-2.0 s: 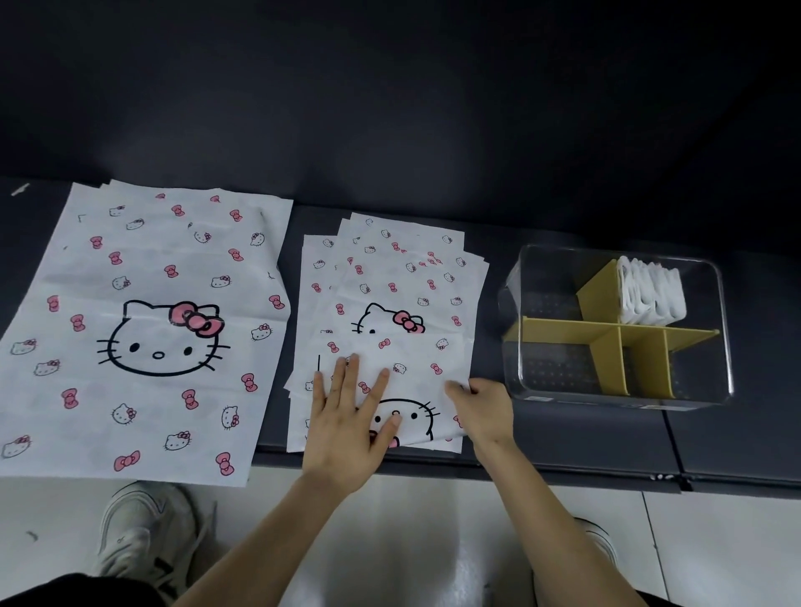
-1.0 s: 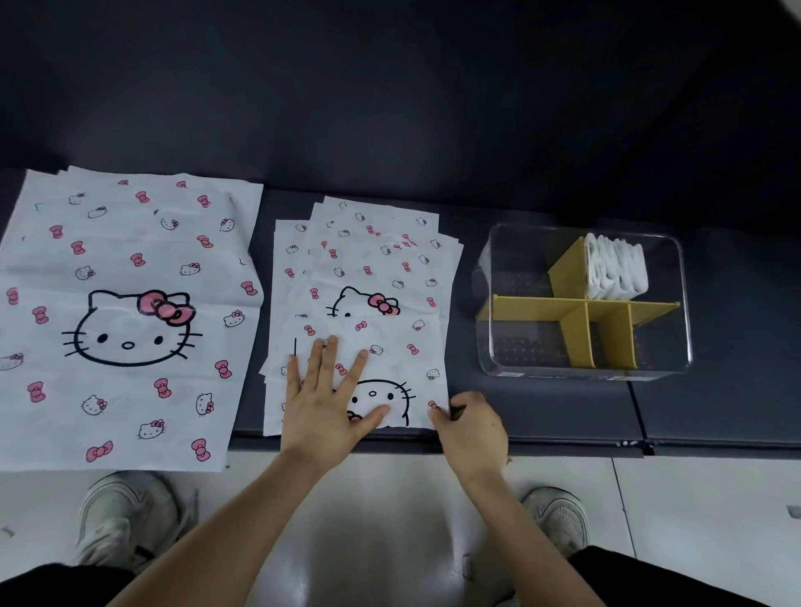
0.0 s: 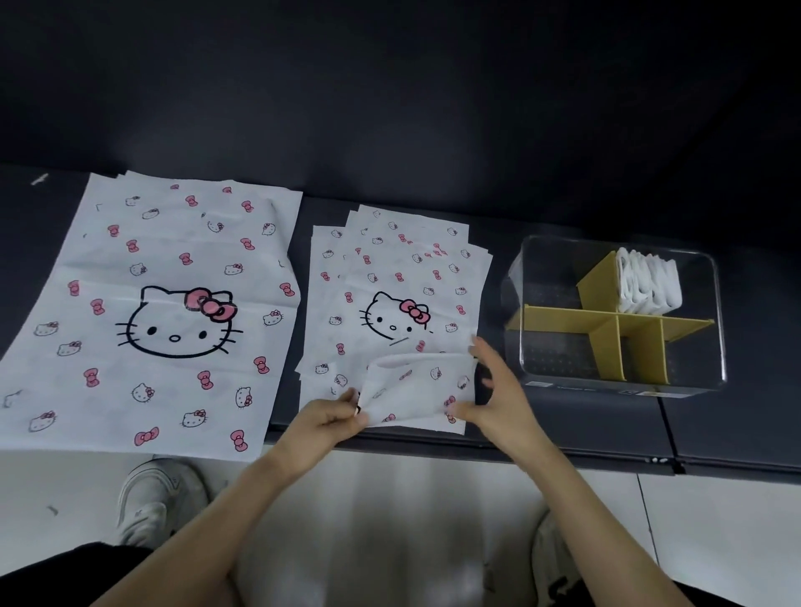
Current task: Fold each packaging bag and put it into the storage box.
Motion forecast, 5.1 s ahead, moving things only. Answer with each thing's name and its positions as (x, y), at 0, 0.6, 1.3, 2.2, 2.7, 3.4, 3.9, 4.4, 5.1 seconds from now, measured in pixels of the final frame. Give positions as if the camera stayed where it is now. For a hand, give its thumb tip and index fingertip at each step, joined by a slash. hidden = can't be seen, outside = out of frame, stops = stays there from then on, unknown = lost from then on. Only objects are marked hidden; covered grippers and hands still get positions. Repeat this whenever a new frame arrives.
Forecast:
small white Hello Kitty packaging bag: (416, 386) (399, 396) (390, 392) (390, 392) (379, 395) (393, 402) (411, 377) (417, 390) (413, 376)
left hand: (366, 418)/(344, 438) (362, 388)/(359, 383) (343, 381)/(330, 366) (369, 395)/(362, 362) (382, 412)/(368, 367) (382, 413)/(370, 368) (371, 428)/(404, 404) (397, 407)/(405, 404) (386, 365)/(376, 350)
right hand: (445, 407)/(455, 341) (405, 376)/(412, 377) (417, 371)/(415, 372) (419, 369)/(416, 369) (389, 394)/(390, 372) (427, 374)/(430, 364) (440, 409)/(444, 382) (441, 410)/(451, 389) (437, 360)/(459, 375)

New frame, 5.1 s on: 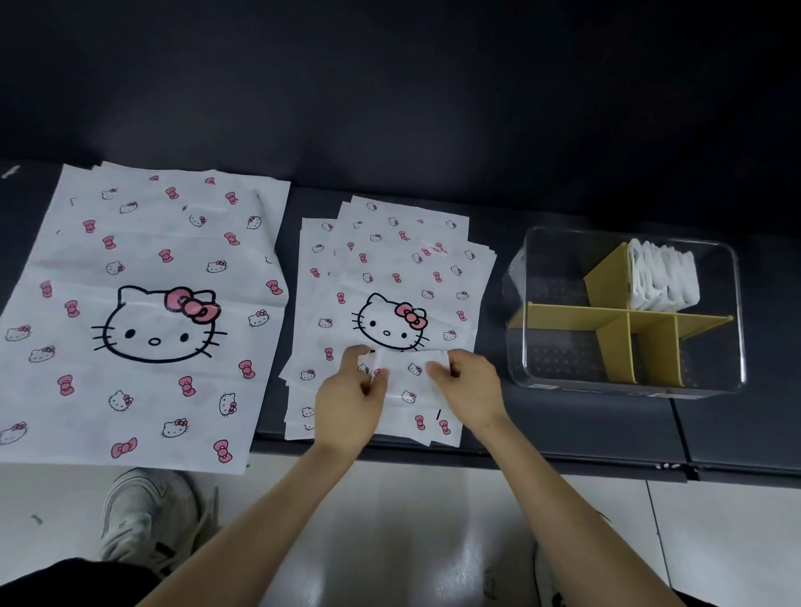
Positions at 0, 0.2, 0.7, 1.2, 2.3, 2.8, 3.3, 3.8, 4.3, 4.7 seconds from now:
small white Hello Kitty packaging bag: (408, 379) (409, 377) (410, 378) (438, 365) (728, 278) (693, 270) (665, 273) hidden hidden hidden
small white Hello Kitty packaging bag: (390, 322) (390, 322) (390, 322) (390, 322) (390, 322) (390, 322) (390, 322) (390, 322) (383, 352) (378, 376)
left hand: (380, 368)/(369, 351) (386, 373)/(385, 344) (404, 381)/(394, 353) (422, 336)/(412, 335) (647, 301)/(660, 284) (632, 306)/(665, 273) (595, 316)/(626, 279) (358, 392)/(337, 371) (317, 435)/(327, 410) (315, 394)/(299, 417)
right hand: (434, 362)/(457, 378) (432, 359)/(452, 376) (427, 361)/(437, 327) (457, 357)/(472, 358) (755, 274)/(765, 291) (689, 267)/(714, 290) (662, 265)/(667, 295) (398, 401)/(419, 370) (410, 403)/(408, 408) (433, 407)/(424, 421)

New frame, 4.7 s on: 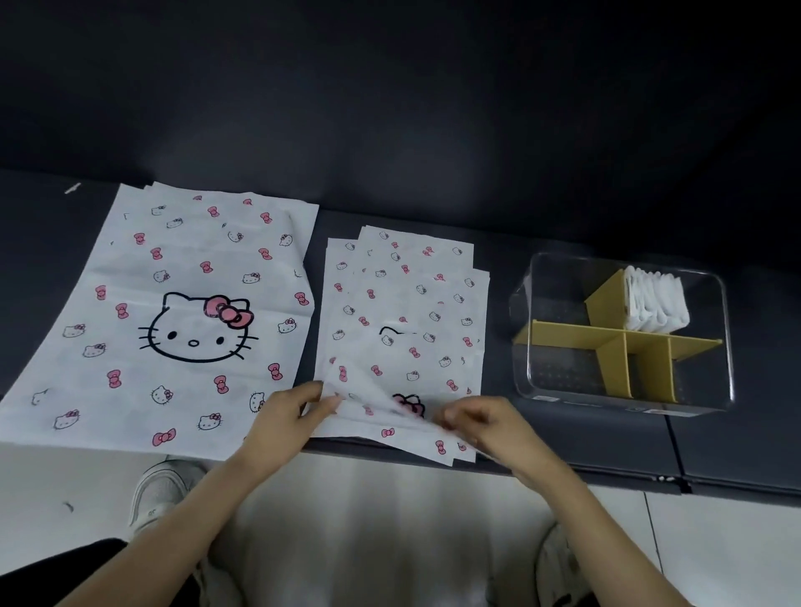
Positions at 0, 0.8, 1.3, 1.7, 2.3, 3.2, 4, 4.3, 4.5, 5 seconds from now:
small white Hello Kitty packaging bag: (394, 382) (401, 363) (399, 356) (395, 359) (399, 359) (412, 377) (415, 400) (409, 403) stops
left hand: (338, 395)/(322, 416) (370, 365)/(364, 352) (380, 369)/(375, 342) (396, 386)/(375, 343) (396, 385)/(374, 343) (414, 420)/(418, 412) (380, 386)/(373, 389) (373, 389)/(365, 378) (372, 394)/(361, 369) (360, 382)/(363, 360)
right hand: (445, 411)/(436, 424) (456, 351)/(463, 367) (455, 340)/(459, 354) (449, 337)/(467, 328) (445, 389)/(464, 367) (427, 416)/(434, 414) (436, 393)/(439, 397) (432, 389)/(432, 392) (429, 386)/(438, 394) (439, 380)/(437, 380)

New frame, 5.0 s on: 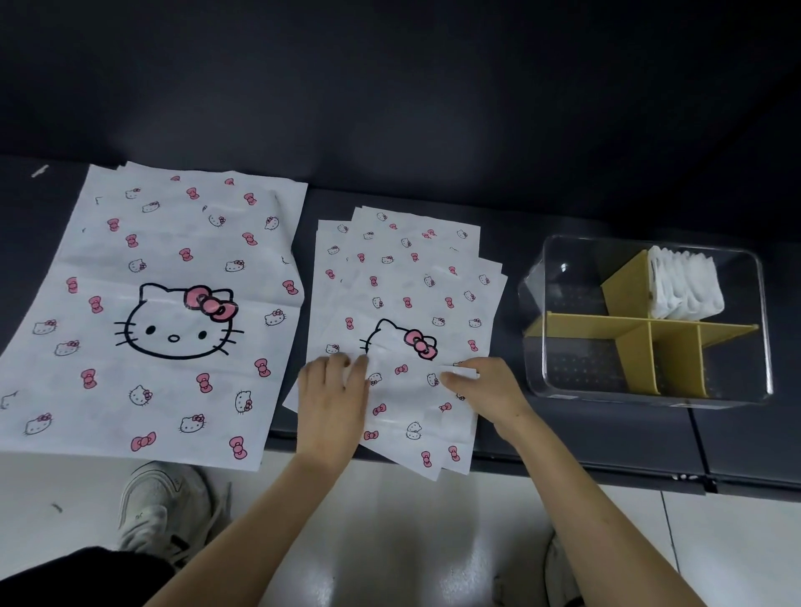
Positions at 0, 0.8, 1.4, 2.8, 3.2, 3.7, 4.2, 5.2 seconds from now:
small white Hello Kitty packaging bag: (405, 393) (395, 394) (411, 397) (414, 399) (403, 392) (407, 390) (410, 385) (739, 381)
left hand: (354, 378)/(357, 354) (391, 405)/(377, 359) (390, 405)/(381, 359) (377, 399)/(380, 404) (377, 391)/(366, 381) (390, 391)/(388, 362) (405, 389)/(390, 360) (643, 324)/(646, 313)
right hand: (441, 374)/(438, 374) (409, 382)/(414, 355) (456, 395)/(459, 385) (434, 390)/(437, 396) (425, 375)/(426, 373) (420, 377)/(440, 389) (420, 380)/(423, 339) (767, 377)/(771, 375)

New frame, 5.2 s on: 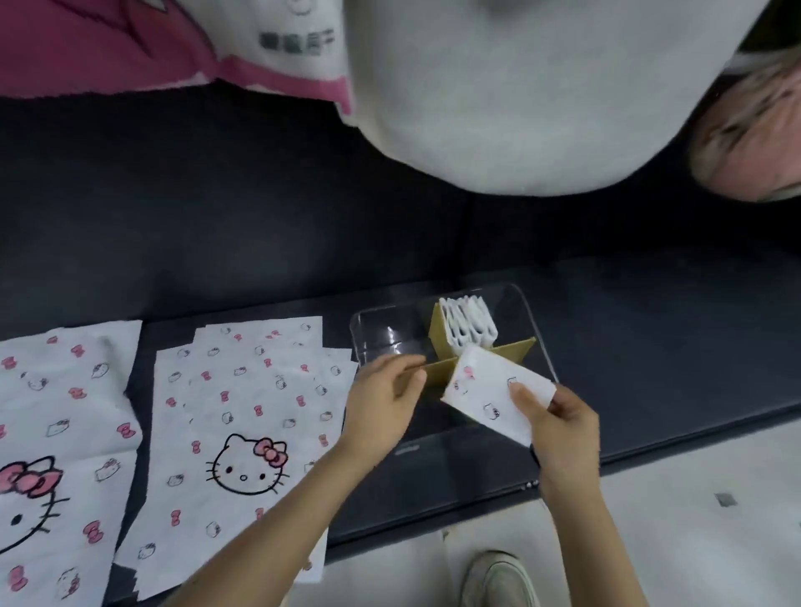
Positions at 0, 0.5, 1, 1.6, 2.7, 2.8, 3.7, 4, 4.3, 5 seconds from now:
small white Hello Kitty packaging bag: (497, 394) (522, 319) (478, 311) (470, 315) hidden hidden hidden hidden hidden hidden
small white Hello Kitty packaging bag: (248, 461) (248, 461) (248, 461) (248, 461) (248, 461) (248, 461) (259, 471) (260, 494) (259, 484) (261, 483)
left hand: (421, 370)/(427, 358) (477, 347)/(481, 330) (459, 357)/(470, 331) (453, 360)/(458, 342) (210, 525)/(215, 504) (206, 536)/(210, 517) (169, 494)/(162, 507) (168, 506)/(159, 521) (161, 495)/(152, 513) (249, 498)/(233, 457)
right hand: (512, 385)/(514, 383) (536, 307)/(542, 323) (475, 306)/(492, 323) (479, 309)/(481, 319) (261, 538)/(281, 510) (263, 533)/(279, 523) (307, 445)/(317, 465) (316, 451)/(327, 473) (318, 440)/(323, 460) (318, 434)/(325, 457)

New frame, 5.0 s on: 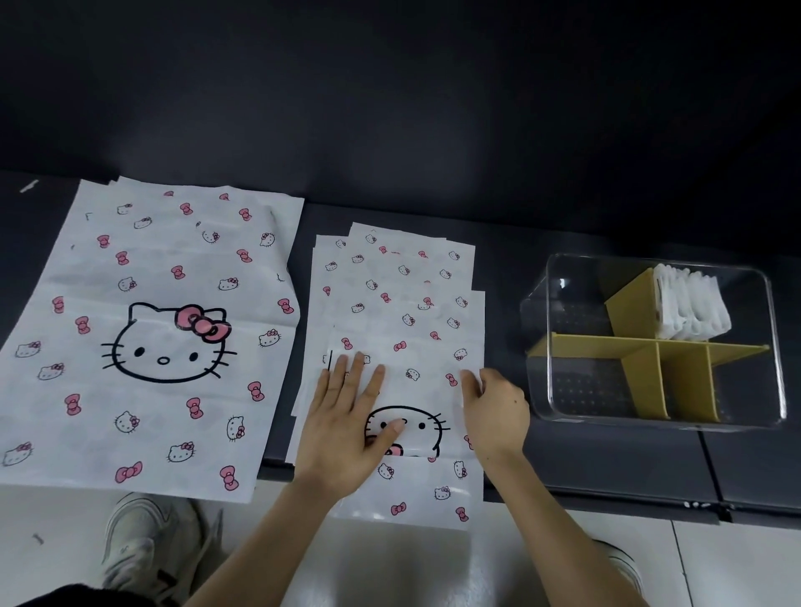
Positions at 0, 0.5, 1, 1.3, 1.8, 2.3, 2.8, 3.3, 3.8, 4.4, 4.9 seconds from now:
small white Hello Kitty packaging bag: (399, 399) (401, 397) (399, 399) (400, 395) (422, 397) (418, 394) (408, 388) (409, 389) (406, 386) (395, 389) (401, 389)
left hand: (398, 413)/(380, 365) (396, 413)/(387, 371) (406, 423)/(386, 370) (404, 423)/(388, 371) (376, 432)/(399, 411) (377, 434)/(367, 460) (355, 389)/(353, 382) (348, 399)/(349, 376) (366, 408)/(381, 368) (380, 413)/(381, 370) (381, 409)/(390, 375)
right hand: (466, 371)/(478, 398) (473, 369)/(478, 386) (466, 419)/(481, 394) (441, 375)/(451, 324) (465, 427)/(469, 423) (472, 406)/(475, 377) (451, 387)/(451, 401) (447, 382)/(462, 398) (445, 375)/(450, 391) (394, 406)/(400, 373) (436, 371)/(446, 327)

